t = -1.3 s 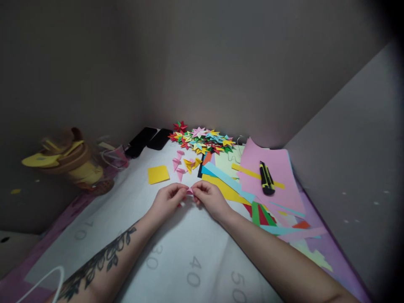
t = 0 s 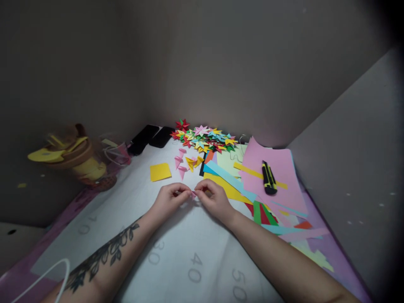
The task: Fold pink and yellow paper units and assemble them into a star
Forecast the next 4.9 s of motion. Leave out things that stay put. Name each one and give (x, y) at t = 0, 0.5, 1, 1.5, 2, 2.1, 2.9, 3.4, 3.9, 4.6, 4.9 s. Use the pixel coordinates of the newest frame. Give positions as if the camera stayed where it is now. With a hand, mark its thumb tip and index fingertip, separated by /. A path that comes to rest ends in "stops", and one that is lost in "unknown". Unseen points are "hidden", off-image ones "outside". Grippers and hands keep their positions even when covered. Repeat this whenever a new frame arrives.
pink folded paper unit: (193, 194) (192, 193) (192, 194) (189, 191) (185, 185) (191, 194) (193, 191) (189, 177) (188, 178) (191, 175) (191, 175)
left hand: (190, 192)/(191, 196) (189, 191)/(190, 193) (190, 191)/(190, 195) (194, 199)/(191, 188) (182, 182)/(180, 187) (188, 190)/(185, 189) (180, 185)/(182, 182) (164, 178)/(168, 178) (164, 180)/(169, 179) (160, 178)/(161, 178) (158, 174)/(157, 178)
right hand: (197, 192)/(196, 193) (195, 191)/(197, 194) (195, 191)/(199, 189) (196, 189)/(200, 185) (196, 186)/(201, 185) (194, 189)/(197, 187) (200, 188)/(202, 187) (196, 176)/(190, 176) (194, 187)/(186, 186) (186, 214)/(171, 206) (187, 212)/(173, 205)

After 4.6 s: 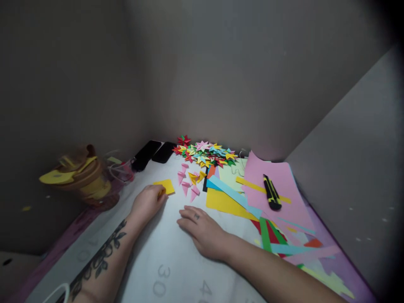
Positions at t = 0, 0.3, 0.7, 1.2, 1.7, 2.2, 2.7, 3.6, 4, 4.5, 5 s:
yellow paper square: (164, 187) (164, 186) (176, 187) (190, 205) (187, 217) (188, 217) (187, 214) (188, 214) (188, 214) (189, 214) (194, 202)
left hand: (165, 194)/(165, 194) (163, 190)/(162, 194) (171, 188)/(168, 193) (188, 202)/(184, 203) (180, 210)/(182, 207) (183, 225)/(186, 224) (181, 218)/(180, 225) (180, 213)/(175, 221) (180, 213)/(174, 220) (184, 213)/(182, 212) (189, 203)/(188, 199)
right hand: (193, 233)/(177, 224) (193, 231)/(179, 223) (196, 211)/(194, 203) (200, 207)/(201, 197) (196, 221)/(192, 226) (197, 221)/(194, 224) (195, 217)/(195, 216) (195, 209)/(200, 216) (194, 209)/(200, 216) (195, 209)/(200, 213) (202, 200)/(202, 205)

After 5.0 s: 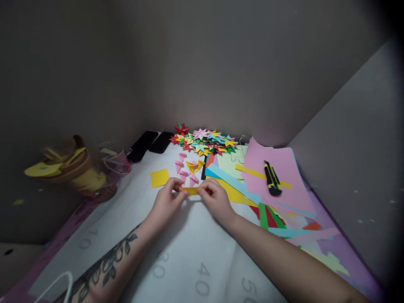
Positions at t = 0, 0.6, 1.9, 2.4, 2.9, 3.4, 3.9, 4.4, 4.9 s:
yellow paper square: (191, 191) (195, 188) (193, 178) (197, 182) (189, 189) (187, 201) stops
left hand: (186, 192)/(185, 188) (194, 192)/(191, 200) (187, 186)/(185, 194) (189, 189)/(189, 187) (183, 191)/(184, 181) (177, 209)/(184, 206) (181, 223)/(189, 218) (180, 222)/(189, 215) (183, 225)/(188, 218)
right hand: (198, 189)/(199, 193) (203, 186)/(203, 190) (213, 175)/(212, 178) (211, 178)/(201, 185) (200, 203)/(190, 199) (196, 210)/(192, 220) (195, 206)/(195, 211) (194, 202)/(194, 207) (194, 203)/(195, 208)

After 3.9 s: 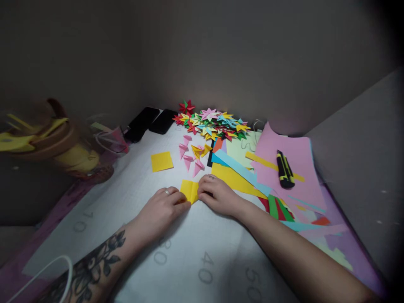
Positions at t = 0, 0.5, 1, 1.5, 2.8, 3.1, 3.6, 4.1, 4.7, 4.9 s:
yellow paper square: (190, 191) (189, 189) (189, 191) (191, 191) (182, 190) stops
left hand: (184, 211)/(192, 206) (183, 210)/(193, 203) (185, 213)/(191, 206) (184, 214)/(191, 207) (178, 201)/(180, 201) (177, 202)/(180, 202) (177, 202)/(180, 204) (176, 195)/(177, 199) (177, 193)/(177, 197) (178, 193)/(177, 196)
right hand: (200, 194)/(200, 199) (197, 190)/(198, 195) (198, 191)/(199, 196) (205, 188)/(206, 185) (198, 203)/(184, 201) (197, 204)/(184, 200) (197, 207)/(184, 203) (194, 210)/(185, 209) stops

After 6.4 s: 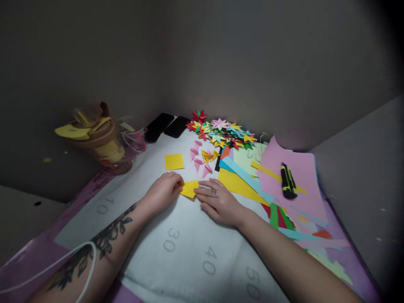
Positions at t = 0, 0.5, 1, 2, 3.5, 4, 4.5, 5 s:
yellow paper square: (191, 189) (202, 202) (195, 184) (194, 191) stops
left hand: (181, 186)/(183, 187) (195, 189)/(194, 190) (189, 188)/(190, 185) (188, 203)/(196, 205) (190, 211)/(198, 209) (192, 211)/(196, 209) (193, 213)/(197, 211) (181, 194)/(193, 192)
right hand: (203, 204)/(195, 199) (204, 190)/(202, 189) (193, 205)/(189, 193) (202, 198)/(198, 200) (198, 189)/(200, 192) (200, 189)/(201, 187) (208, 189)/(202, 186) (207, 198)/(197, 199)

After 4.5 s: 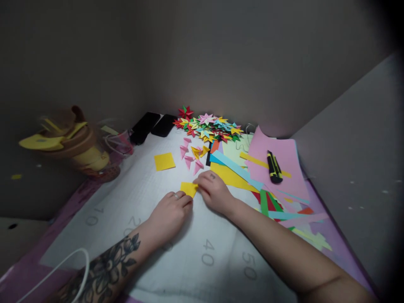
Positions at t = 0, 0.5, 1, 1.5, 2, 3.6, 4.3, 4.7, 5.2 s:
left hand: (188, 211)/(192, 208) (174, 194)/(185, 191) (179, 193)/(180, 178) (179, 192)/(177, 174) (183, 194)/(191, 185) (184, 190)/(183, 192) (185, 189)/(183, 191) (178, 182)/(175, 182) (175, 179)/(174, 177)
right hand: (200, 186)/(193, 183) (200, 194)/(190, 197) stops

